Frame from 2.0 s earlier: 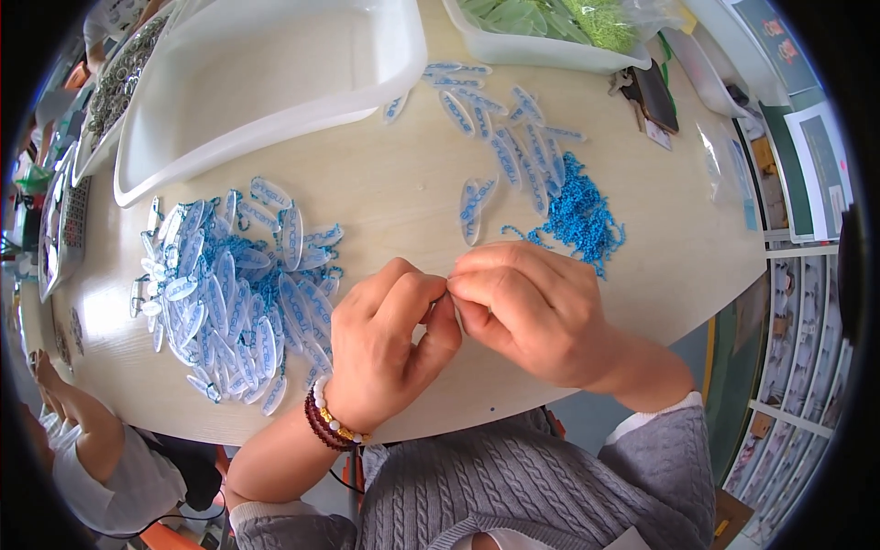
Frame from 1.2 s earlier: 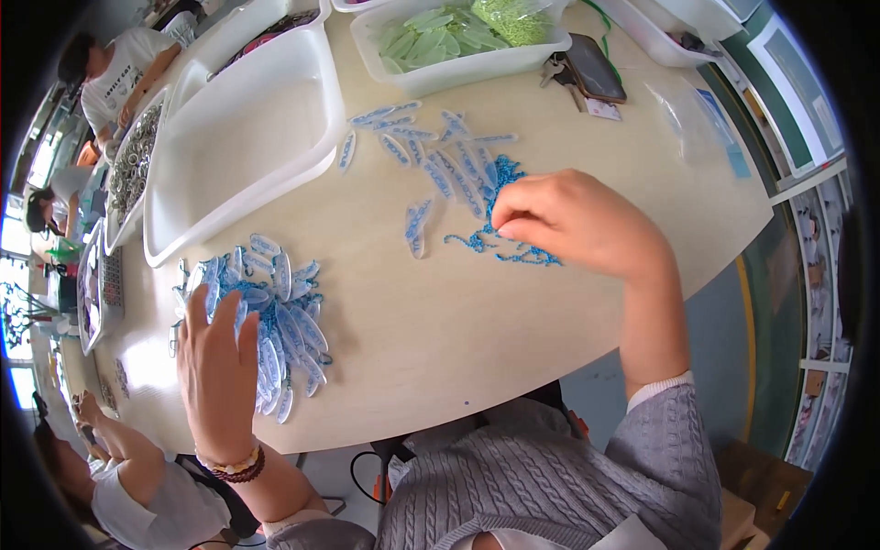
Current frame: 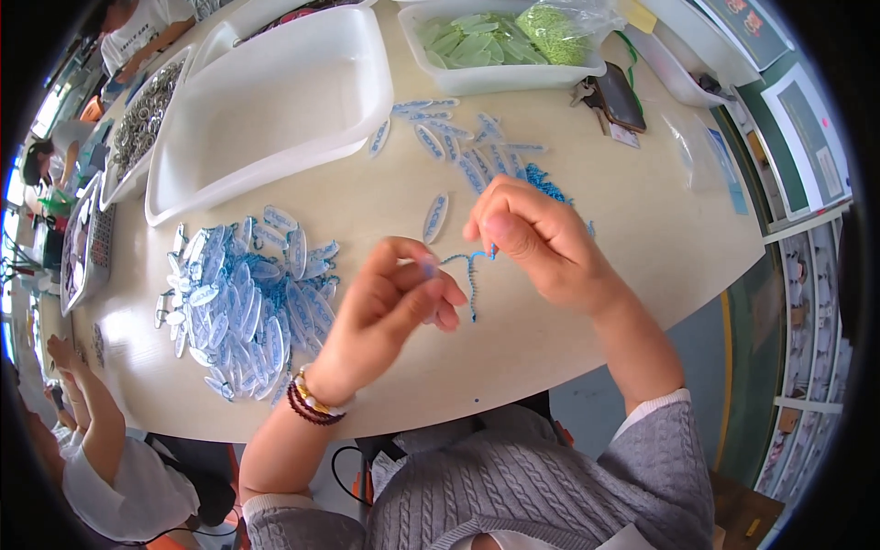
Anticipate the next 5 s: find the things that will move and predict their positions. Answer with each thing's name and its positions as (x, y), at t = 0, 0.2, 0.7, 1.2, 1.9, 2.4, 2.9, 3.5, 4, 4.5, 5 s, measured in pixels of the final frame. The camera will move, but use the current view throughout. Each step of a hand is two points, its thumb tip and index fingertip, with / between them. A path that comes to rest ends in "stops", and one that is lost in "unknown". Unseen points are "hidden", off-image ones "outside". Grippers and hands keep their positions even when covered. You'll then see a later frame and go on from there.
clear oval tag with blue lettering: (429, 279) (451, 291) (454, 308) (452, 311) (440, 304) (421, 302) (402, 299) (402, 302) (401, 304) (406, 321) hidden
short blue ball chain: (492, 252) (489, 257) (489, 258) (495, 262) (448, 290) (438, 280) (439, 273) (443, 292) (443, 282) (438, 282) (439, 309)
short blue ball chain: (470, 274) (463, 269) (448, 260) stops
left hand: (431, 284)/(435, 260) (454, 306)/(472, 280) (464, 319)/(482, 315) (462, 321)/(479, 324) (441, 306)/(465, 283) (418, 288)/(442, 301) (431, 296)/(449, 295) (443, 305)/(453, 304) (436, 300)/(442, 295) (433, 304)/(430, 289) (429, 324)/(422, 314)
right hand: (476, 237)/(480, 250) (489, 195)/(474, 250) (506, 180)/(500, 237) (511, 182)/(505, 245) (444, 275)/(455, 276) (428, 277)/(410, 310) (453, 263)/(435, 220) (455, 291)/(443, 275) (454, 287)/(442, 269) (454, 282)/(451, 271) (451, 306)/(457, 298)

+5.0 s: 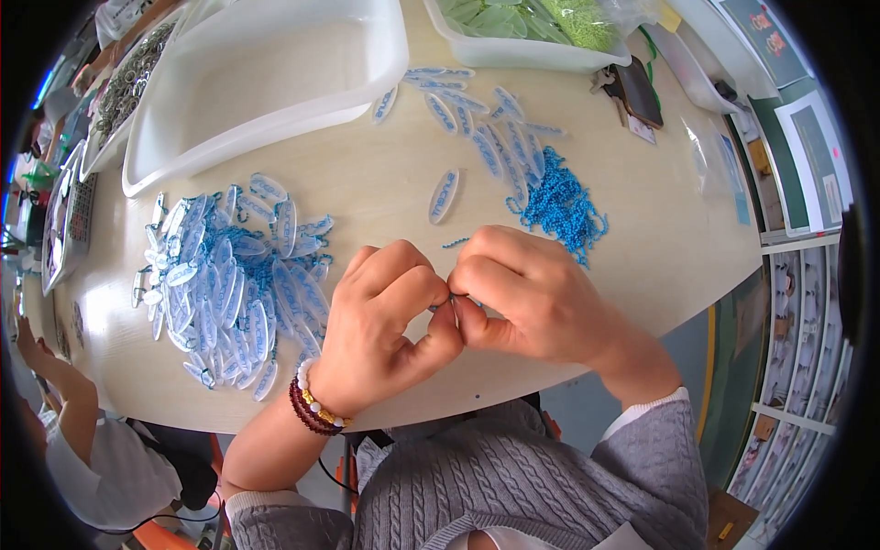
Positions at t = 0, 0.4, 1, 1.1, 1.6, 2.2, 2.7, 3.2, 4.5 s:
clear oval tag with blue lettering: (444, 197) (444, 197) (441, 178) (443, 179) (446, 250) (481, 308) (469, 297) (457, 284) (454, 293)
short blue ball chain: (451, 300) (441, 320) hidden hidden hidden hidden hidden hidden hidden
short blue ball chain: (455, 243) (455, 243) (455, 243) (455, 243) (542, 259) (554, 217) (550, 227) (467, 255) (478, 281)
left hand: (436, 315)/(431, 304) (420, 331)/(414, 335) (437, 194)/(416, 173) (432, 190)/(415, 175) (461, 272)/(466, 246) (496, 315)/(519, 303) (496, 302)/(504, 317) (461, 288)/(481, 250) (458, 304)/(486, 277)
right hand: (464, 296)/(474, 290) (488, 325)/(480, 306) (484, 312)/(477, 302) (476, 314)/(470, 305) (558, 225)/(554, 234) (576, 198)/(568, 215) (575, 202)/(559, 221) (489, 266)/(483, 256) (491, 279)/(481, 267)

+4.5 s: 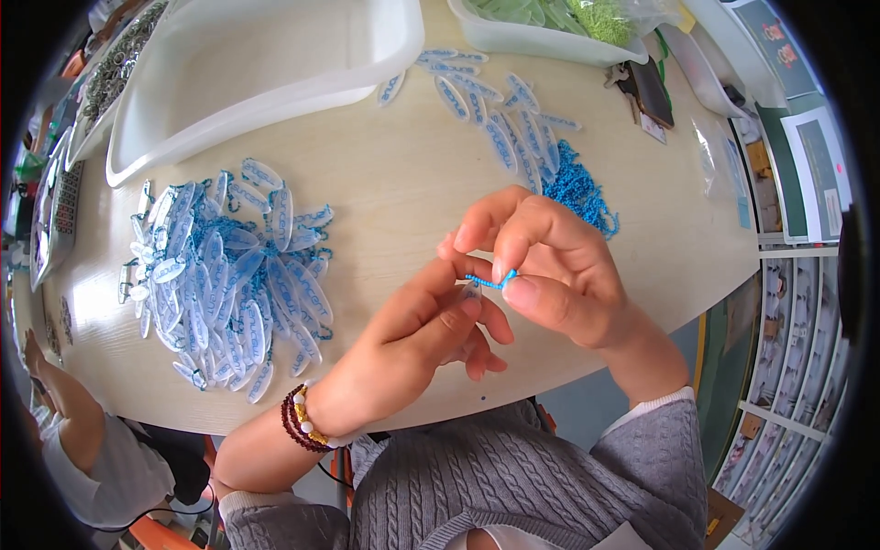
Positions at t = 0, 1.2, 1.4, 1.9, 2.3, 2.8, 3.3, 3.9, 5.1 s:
clear oval tag with blue lettering: (465, 296) hidden hidden (444, 323) (438, 322) (417, 308) hidden hidden hidden
short blue ball chain: (491, 283) (471, 275) (431, 247) (439, 245) (424, 239) (471, 234) (493, 291) (480, 285) (481, 293)
left hand: (469, 307)/(499, 279) (471, 283)/(493, 290) (436, 257)/(478, 289) (432, 255)/(489, 291) (421, 248)/(481, 274) (390, 239)/(452, 273) (469, 297)/(487, 337) (457, 290)/(484, 315) (470, 295)/(490, 313)
right hand: (513, 288)/(503, 274) (495, 282)/(478, 258) (498, 248)/(462, 225) (486, 288)/(447, 268) (472, 298)/(433, 271) (504, 225)/(487, 230) (531, 249)/(526, 263) (495, 287)/(497, 272) (496, 292)/(497, 283)

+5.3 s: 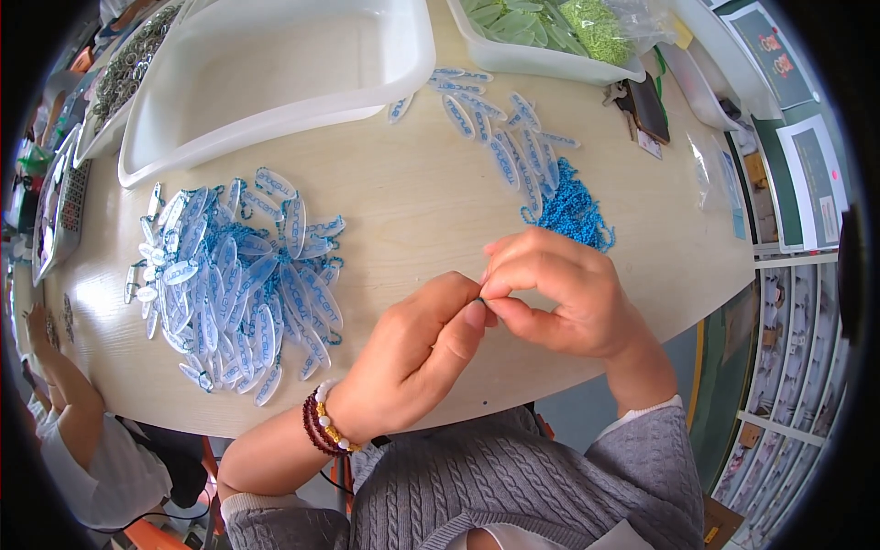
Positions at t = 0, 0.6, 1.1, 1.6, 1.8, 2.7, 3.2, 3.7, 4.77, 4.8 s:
short blue ball chain: (478, 289) (460, 258) (473, 315) hidden hidden hidden hidden hidden hidden hidden
clear oval tag with blue lettering: hidden hidden hidden hidden hidden (466, 186) (467, 238) (467, 291) (474, 308) (471, 308)
short blue ball chain: hidden hidden hidden hidden (613, 237) (612, 250) (553, 273) (511, 243) (496, 284) (491, 289)
clear oval tag with blue lettering: hidden hidden hidden hidden hidden (497, 200) (483, 213) stops
left hand: (477, 313)/(485, 315) (451, 292)/(455, 274) (453, 328)/(454, 329) (264, 283)/(253, 265) (318, 251)/(323, 213) (465, 201)/(465, 166) (481, 278)/(490, 267) (466, 306)/(490, 288) (477, 312)/(496, 311) (475, 306)/(495, 304)
right hand: (494, 297)/(496, 291) (486, 279)/(490, 265) (491, 308)/(490, 292) (631, 226)/(625, 221) (625, 228)/(627, 229) (609, 243)/(617, 242) (570, 212)/(561, 232) (543, 183)/(530, 205) (512, 242)/(504, 257) (506, 252)/(499, 262)

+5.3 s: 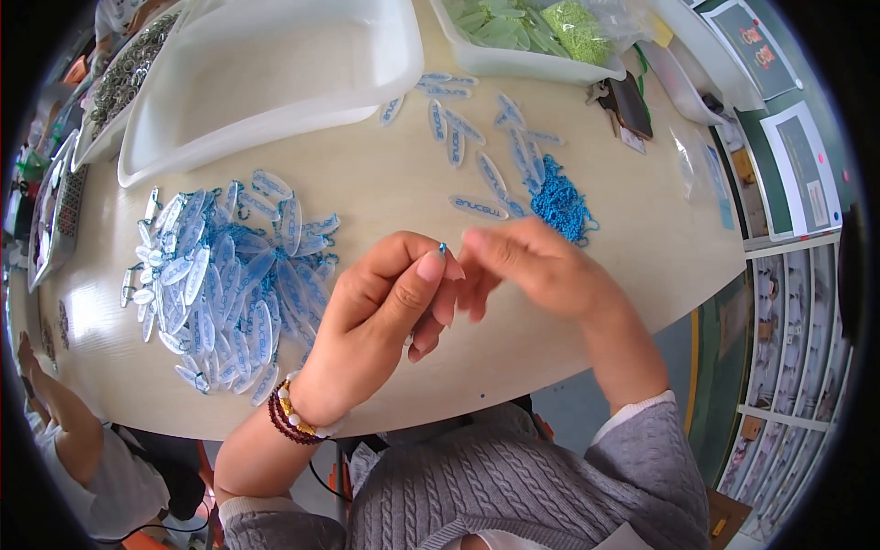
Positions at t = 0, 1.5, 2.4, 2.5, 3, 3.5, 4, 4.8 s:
short blue ball chain: (443, 249) (466, 283) (468, 288) (467, 288) (465, 282) (463, 276) (457, 267) (444, 256)
left hand: (428, 258)/(459, 278) (459, 288)/(473, 311) (464, 299)/(473, 304) (463, 301)/(470, 304) (462, 295)/(467, 296) (455, 289)/(460, 292) (444, 286)/(447, 271) (434, 278)/(434, 265)
right hand: (465, 244)/(461, 287) (488, 283)/(477, 272) (498, 285)/(482, 274) (497, 286)/(480, 276) (492, 284)/(482, 277) (488, 281)/(489, 270) (476, 271)/(477, 259) (458, 261)/(463, 250)

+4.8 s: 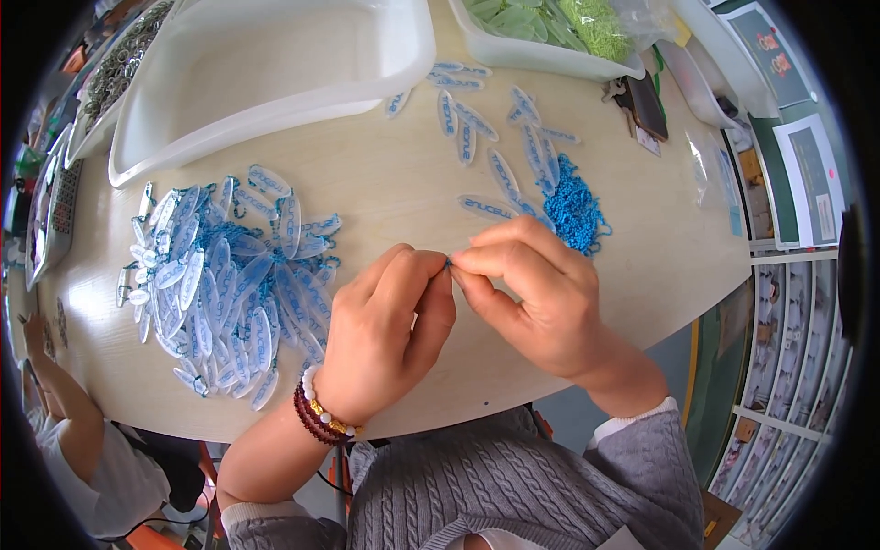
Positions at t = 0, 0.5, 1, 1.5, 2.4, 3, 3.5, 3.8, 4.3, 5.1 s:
short blue ball chain: (448, 264) (461, 294) hidden hidden hidden hidden hidden hidden hidden hidden
clear oval tag with blue lettering: (487, 209) (487, 209) (487, 209) (510, 216) (475, 345) (460, 310) (466, 315) (459, 312) (446, 306) hidden
short blue ball chain: hidden hidden (580, 268) (569, 273) (543, 285) (516, 241) (530, 242) (493, 276) (475, 295) (448, 278)
left hand: (437, 286)/(438, 273) (441, 309)/(442, 311) (279, 298)/(290, 279) (455, 236)/(483, 199) (477, 303)/(488, 275) (465, 323)/(484, 329) (467, 329)/(485, 338) (464, 321)/(485, 308) (447, 307)/(475, 270) (428, 287)/(452, 313)
right hand: (463, 270)/(469, 261) (479, 284)/(483, 270) (596, 240)/(583, 233) (548, 271)/(544, 265) (555, 252)/(551, 253) (542, 196)/(530, 219) (557, 202)/(545, 220) (522, 236)/(509, 248) (495, 283)/(496, 274) (448, 254)/(404, 291)

